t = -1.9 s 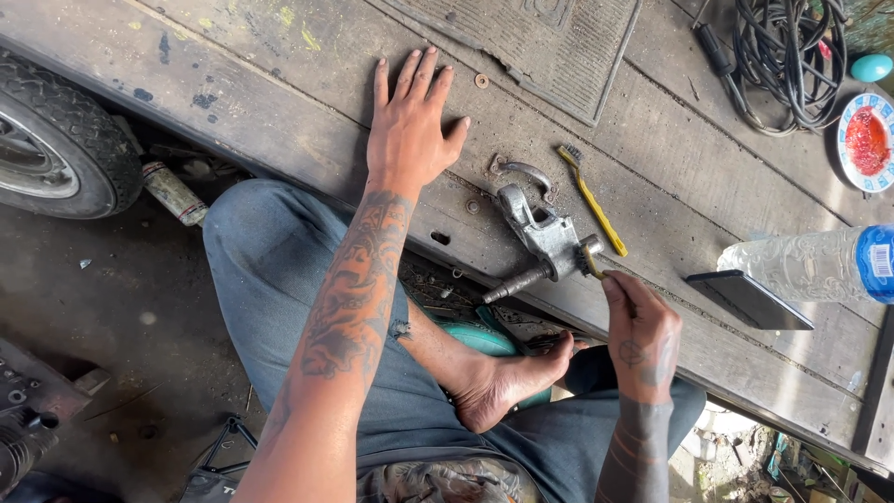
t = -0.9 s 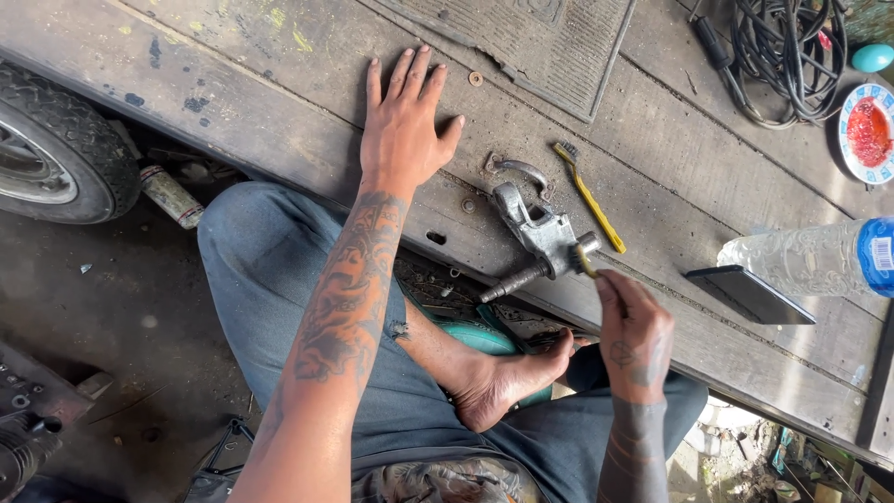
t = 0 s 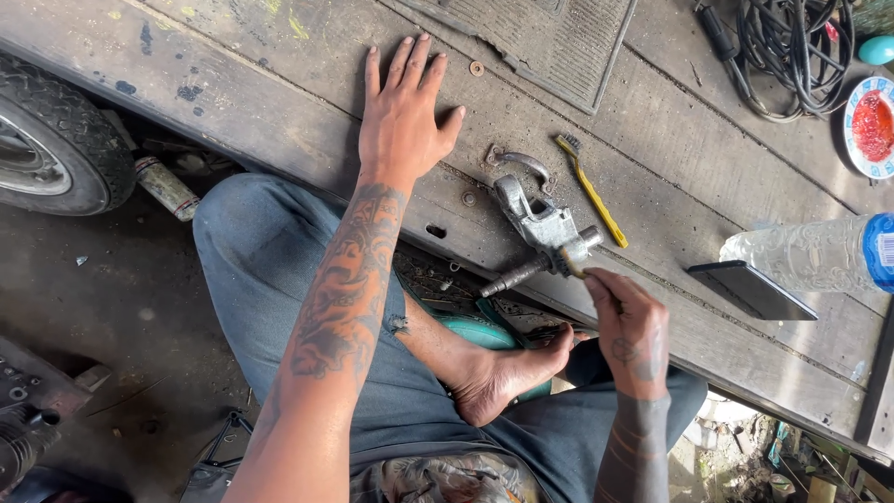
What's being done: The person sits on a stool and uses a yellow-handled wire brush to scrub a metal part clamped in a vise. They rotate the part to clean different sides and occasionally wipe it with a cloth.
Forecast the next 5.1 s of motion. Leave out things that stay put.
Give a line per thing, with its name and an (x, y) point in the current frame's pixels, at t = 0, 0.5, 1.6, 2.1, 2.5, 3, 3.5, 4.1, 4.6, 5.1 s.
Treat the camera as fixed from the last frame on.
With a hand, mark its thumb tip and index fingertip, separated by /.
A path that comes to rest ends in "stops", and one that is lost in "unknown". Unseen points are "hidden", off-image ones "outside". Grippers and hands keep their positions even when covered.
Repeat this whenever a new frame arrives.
yellow-handled wire brush: (587, 281) (610, 271) (593, 266) (593, 253) (594, 245) (577, 248) (581, 246) (595, 250) (589, 256) (583, 268)
right hand: (590, 280)/(587, 269) (604, 275)/(603, 264) (593, 268)/(593, 259) (598, 255)/(598, 245) (595, 247)/(597, 238) (583, 249)/(584, 239) (580, 248)/(582, 238) (592, 263)/(591, 254) (609, 282)/(594, 242) (605, 295)/(595, 265)

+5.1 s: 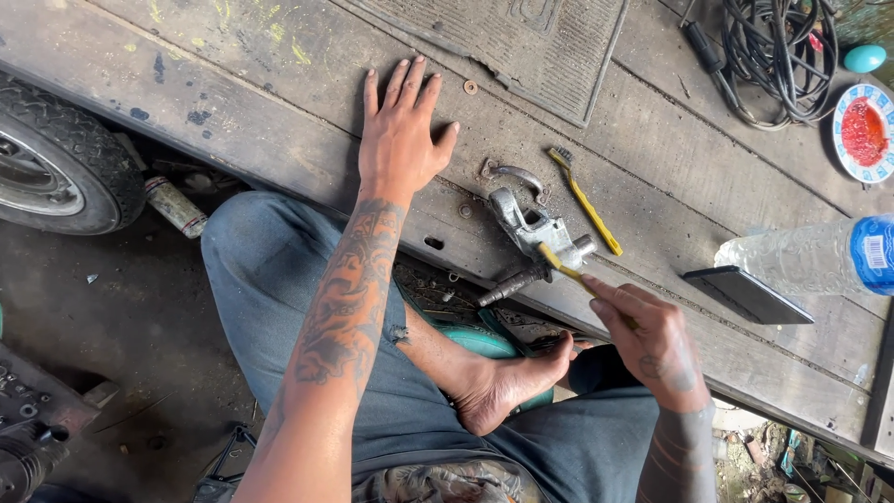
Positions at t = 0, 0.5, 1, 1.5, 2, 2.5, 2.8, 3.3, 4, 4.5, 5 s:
yellow-handled wire brush: (577, 277) (586, 274) (602, 274) (593, 279) (585, 283) (589, 279) (580, 277) (589, 262) (588, 289) (605, 291) (593, 305)
right hand: (598, 303)/(588, 274) (601, 302)/(593, 271) (611, 306)/(607, 278) (608, 300)/(604, 296) (604, 302)/(601, 299) (599, 298)/(595, 294) (592, 295)/(590, 290) (597, 287)/(595, 283) (603, 310)/(600, 303) (610, 317)/(609, 310) (598, 324)/(601, 317)

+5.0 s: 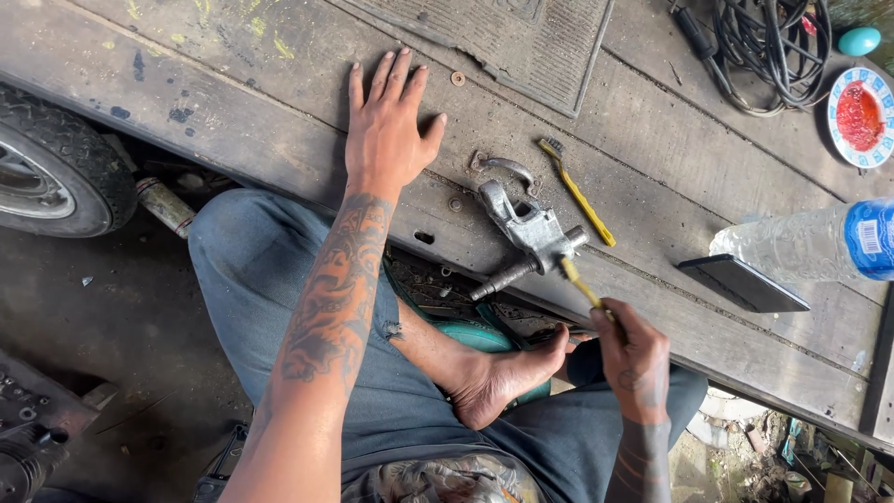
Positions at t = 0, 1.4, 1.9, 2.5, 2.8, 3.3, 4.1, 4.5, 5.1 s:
yellow-handled wire brush: (590, 295) (602, 291) (610, 270) (524, 319) (522, 317) (522, 303) (535, 314) (544, 324) (546, 308)
right hand: (594, 314)/(597, 306) (602, 307)/(601, 298) (622, 288)/(622, 276) (532, 338)/(530, 323) (536, 330)/(536, 319) (532, 322)/(535, 310) (537, 335)/(538, 325) (545, 341)/(543, 330) (562, 319)/(552, 319)

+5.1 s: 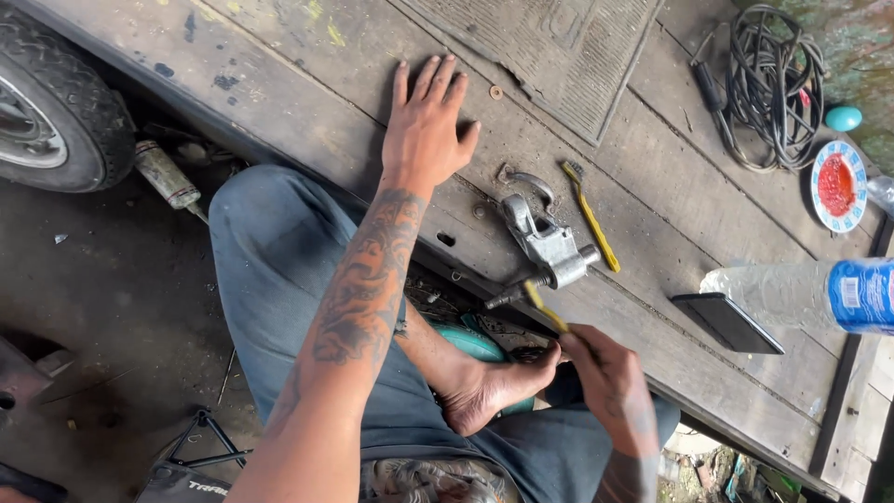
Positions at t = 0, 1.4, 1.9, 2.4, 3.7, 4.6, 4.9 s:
yellow-handled wire brush: (556, 320) (599, 296) (592, 309) (595, 306) (569, 277) (608, 293) (606, 313)
right hand: (572, 333)/(559, 331) (610, 320)/(601, 313) (602, 327)/(592, 319) (599, 323)/(589, 318) (582, 295)/(571, 286) (609, 318)/(602, 315) (606, 333)/(597, 327)

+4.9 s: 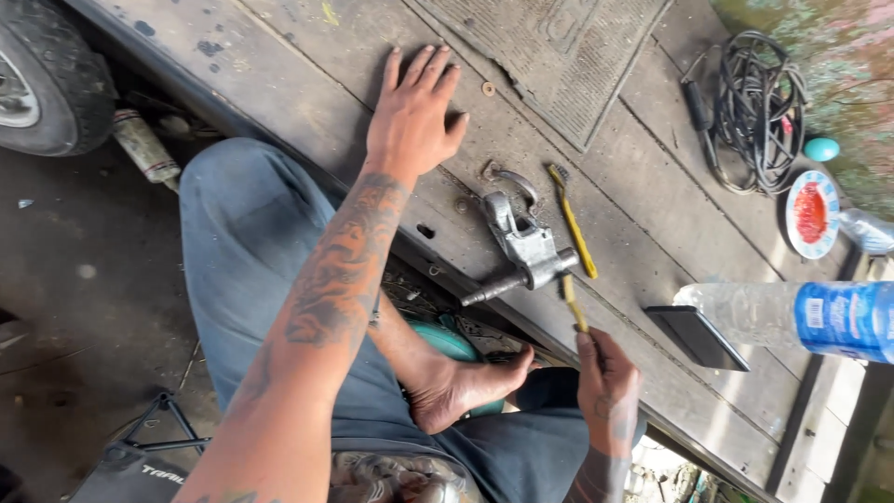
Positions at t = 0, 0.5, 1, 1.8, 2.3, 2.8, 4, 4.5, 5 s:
yellow-handled wire brush: (580, 320) (573, 318) (587, 312) (590, 296) (585, 298) (570, 313) (567, 305) (557, 299) (551, 295)
right hand: (579, 340)/(570, 334) (571, 340)/(562, 333) (582, 334)/(575, 333) (593, 312)/(586, 312) (588, 315)/(580, 315) (567, 334)/(560, 323) (573, 326)/(569, 315) (566, 318)/(561, 313) (562, 309)/(558, 297)

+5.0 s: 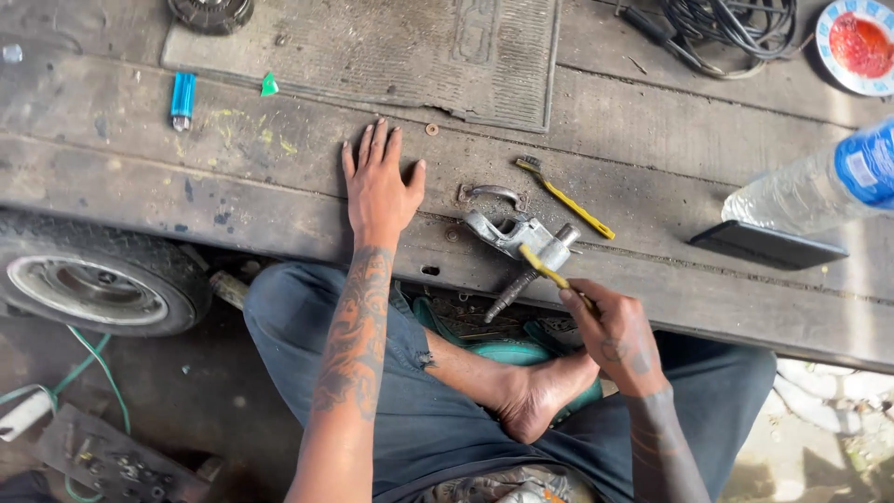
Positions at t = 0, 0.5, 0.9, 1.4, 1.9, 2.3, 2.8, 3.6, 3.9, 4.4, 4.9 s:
yellow-handled wire brush: (560, 281) (566, 284) (587, 268) (575, 253) (560, 261) (563, 253) (563, 255) (551, 275) (565, 269) (557, 273) (567, 263)
right hand: (572, 290)/(570, 279) (577, 298)/(570, 287) (595, 287)/(593, 274) (581, 277)/(582, 267) (571, 280)/(568, 268) (574, 279)/(570, 265) (567, 280)/(568, 269) (567, 288)/(568, 281) (579, 286)/(581, 278) (575, 289)/(573, 278) (581, 282)/(583, 268)

